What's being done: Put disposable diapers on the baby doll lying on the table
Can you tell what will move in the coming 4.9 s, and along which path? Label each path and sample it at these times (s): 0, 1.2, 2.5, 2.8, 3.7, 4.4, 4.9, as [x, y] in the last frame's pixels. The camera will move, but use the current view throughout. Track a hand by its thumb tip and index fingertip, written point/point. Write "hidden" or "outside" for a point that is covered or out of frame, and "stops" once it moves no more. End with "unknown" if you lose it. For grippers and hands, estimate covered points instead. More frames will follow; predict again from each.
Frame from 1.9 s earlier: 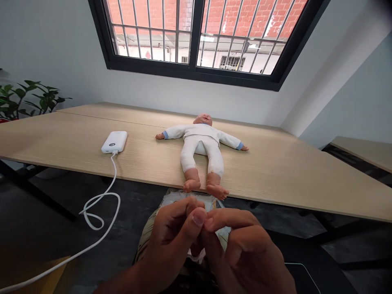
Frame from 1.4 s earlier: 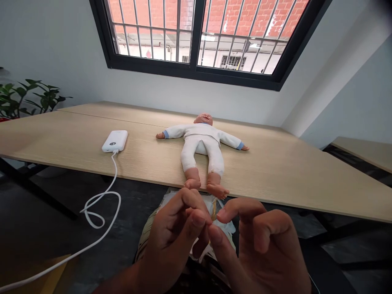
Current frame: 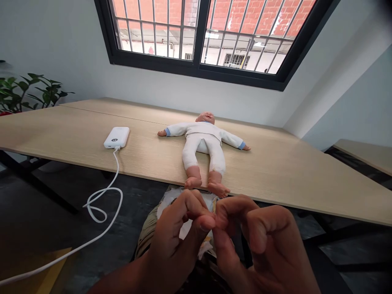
left hand: [211, 214]/[205, 234] [209, 213]/[204, 230] [203, 201]/[198, 224] [205, 208]/[204, 226] [206, 196]/[202, 223] [202, 198]/[195, 223] [208, 201]/[201, 225]
right hand: [216, 228]/[251, 248] [219, 223]/[251, 237] [217, 220]/[253, 234] [217, 218]/[250, 231] [210, 208]/[249, 239] [212, 217]/[248, 231] [214, 218]/[243, 232]

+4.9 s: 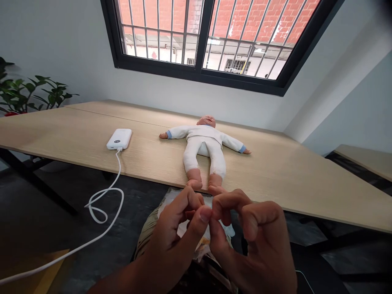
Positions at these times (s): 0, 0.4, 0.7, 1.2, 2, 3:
right hand: [214, 221]/[243, 235] [202, 215]/[247, 254] [204, 217]/[247, 261] [205, 221]/[260, 270] [216, 216]/[261, 258] [239, 207]/[275, 220]

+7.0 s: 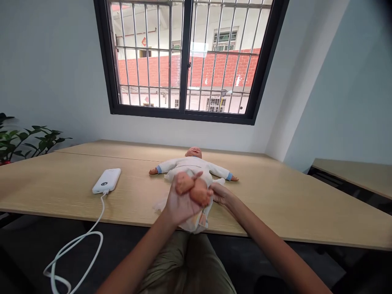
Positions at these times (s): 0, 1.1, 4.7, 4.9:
white disposable diaper: hidden [187, 209] [191, 172] [191, 172]
left hand: [186, 172]/[204, 171] [160, 203]/[153, 197] [207, 189]/[214, 182] [206, 194]/[215, 189]

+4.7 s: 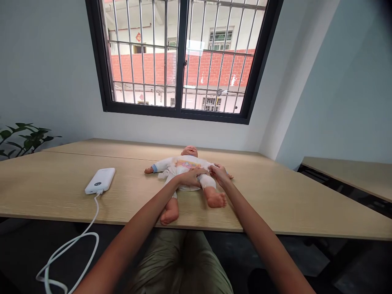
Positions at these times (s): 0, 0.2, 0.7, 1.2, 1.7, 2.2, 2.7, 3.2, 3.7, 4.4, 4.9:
white disposable diaper: [187, 171] [187, 171] [188, 171] [188, 173] [192, 178] [192, 178] [191, 179] [190, 178] [189, 178] [188, 178] [186, 175]
left hand: [203, 187]/[210, 180] [202, 192]/[211, 187] [200, 199]/[211, 194] [207, 172]/[209, 170] [204, 168]/[202, 169] [201, 168]/[201, 165] [198, 172]/[201, 172] [202, 176]/[204, 175] [192, 161]/[189, 167] [196, 163]/[191, 171] [177, 161]/[171, 164]
right hand: [208, 167]/[210, 166] [208, 168]/[210, 166] [208, 172]/[209, 165] [207, 166]/[210, 164] [209, 165]/[211, 164] [209, 161]/[212, 158] [207, 163]/[207, 157] [199, 165]/[198, 161] [196, 166]/[196, 161] [196, 166]/[202, 162] [197, 163]/[198, 163]

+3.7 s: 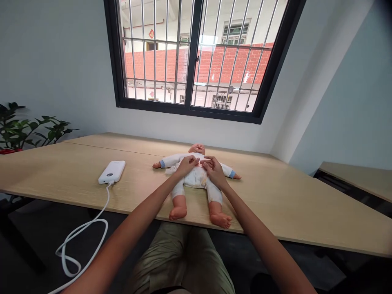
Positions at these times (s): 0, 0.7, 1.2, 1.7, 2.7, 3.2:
left hand: [200, 159]/[196, 165] [203, 161]/[198, 168] [185, 158]/[179, 161] [175, 161]/[172, 164] [181, 156]/[179, 154] [185, 166]/[186, 162]
right hand: [204, 164]/[204, 159] [204, 164]/[210, 160] [205, 161]/[206, 161] [174, 168]/[173, 168] [182, 157]/[181, 160] [192, 159]/[191, 155]

